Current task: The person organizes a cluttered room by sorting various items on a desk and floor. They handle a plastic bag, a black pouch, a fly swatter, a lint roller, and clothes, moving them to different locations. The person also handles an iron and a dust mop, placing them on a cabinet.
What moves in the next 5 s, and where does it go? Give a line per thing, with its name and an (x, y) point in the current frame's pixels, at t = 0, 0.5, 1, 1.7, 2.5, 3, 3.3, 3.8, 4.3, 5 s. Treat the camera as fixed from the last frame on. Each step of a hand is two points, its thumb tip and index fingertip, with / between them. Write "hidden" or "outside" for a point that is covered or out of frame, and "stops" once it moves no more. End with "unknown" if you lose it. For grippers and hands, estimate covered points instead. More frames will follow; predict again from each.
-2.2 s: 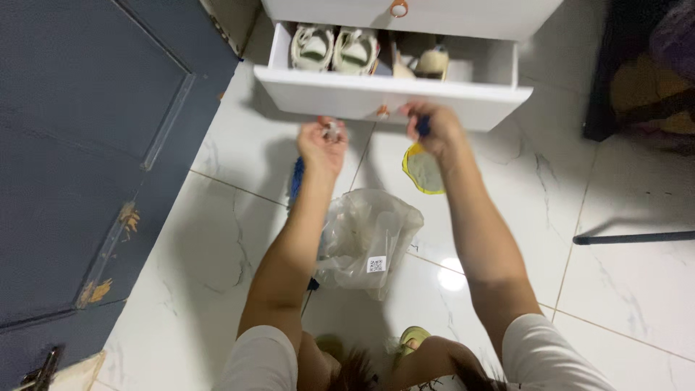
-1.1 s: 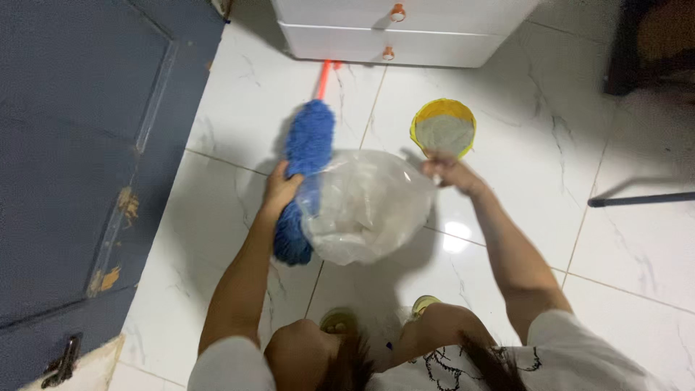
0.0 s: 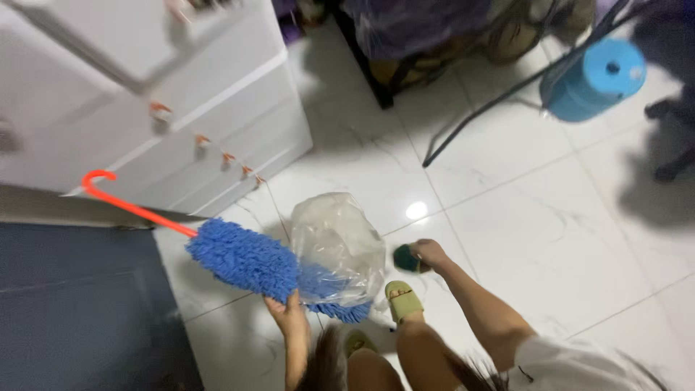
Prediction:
clear plastic bag: (337, 248) (279, 290) hidden outside outside hidden hidden hidden outside outside
blue duster with orange handle: (248, 258) (115, 319) outside outside outside outside outside outside outside outside
yellow-edged grey cleaning cloth: (408, 257) (441, 227) outside outside stops
left hand: (295, 289)/(273, 280) (211, 359)/(159, 348) outside outside (111, 187)/(115, 173) outside outside outside outside outside
right hand: (410, 245)/(410, 247) (462, 199)/(444, 201) outside unknown

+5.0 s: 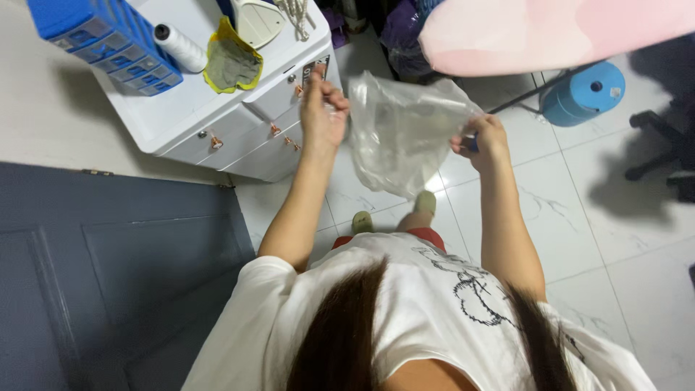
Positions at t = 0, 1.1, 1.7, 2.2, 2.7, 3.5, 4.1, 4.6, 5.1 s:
clear plastic bag: (407, 133) (278, 206) (336, 157) (458, 204) (570, 218) (672, 181) (591, 156) (541, 159) (524, 172)
small dark blue item: (471, 142) (262, 49) hidden hidden hidden hidden hidden hidden hidden
small clear wrapper scrap: hidden hidden hidden hidden hidden hidden (561, 114) (561, 114) (543, 121)
left hand: (311, 75)/(322, 70) (256, 215)/(276, 228) (290, 161)/(307, 169) (422, 207)/(430, 200) (540, 190)/(520, 160) (652, 153)/(664, 122) (570, 158)/(557, 161) (530, 171)/(529, 173) (513, 183)/(502, 182)
right hand: (471, 121)/(473, 119) (287, 58)/(265, 48) (378, 190)/(374, 164) (447, 185)/(447, 181) (633, 266)/(637, 260) outside/(689, 159) (646, 140)/(635, 133) (558, 136)/(551, 132) (535, 132)/(535, 123)

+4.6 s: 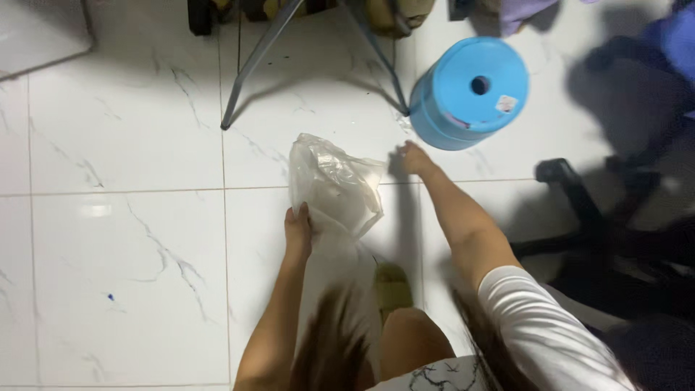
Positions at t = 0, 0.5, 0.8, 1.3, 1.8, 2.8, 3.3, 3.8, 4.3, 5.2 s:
clear plastic bag: (335, 190) (296, 203) (263, 204) (240, 198) (211, 187) (231, 260) outside outside outside outside
small clear wrapper scrap: (404, 125) (392, 131) (342, 158) hidden hidden hidden hidden hidden hidden hidden
small white litter scrap: hidden hidden hidden hidden hidden hidden (257, 382) (257, 382) (258, 368) (260, 347)
left hand: (304, 205)/(307, 208) (259, 216)/(251, 210) (238, 217)/(233, 209) (215, 219)/(215, 210) (274, 349)/(260, 354) (237, 270)/(219, 272) outside outside outside outside
right hand: (400, 161)/(395, 153) (382, 147)/(388, 133) (347, 156)/(348, 148) (262, 245)/(252, 231) (242, 186)/(228, 186) (268, 280)/(262, 282) outside outside outside (265, 366)/(260, 353)

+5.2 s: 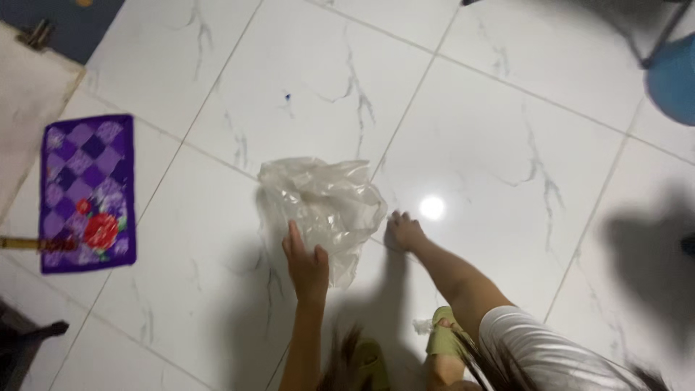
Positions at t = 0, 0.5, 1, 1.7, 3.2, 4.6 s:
clear plastic bag: (324, 212) (469, 219) hidden hidden hidden hidden
small white litter scrap: (392, 217) (524, 231) outside hidden hidden hidden
left hand: (318, 249)/(288, 221) (447, 262)/(428, 183) unknown
right hand: (395, 233)/(392, 221) (523, 237)/(534, 216) outside unknown

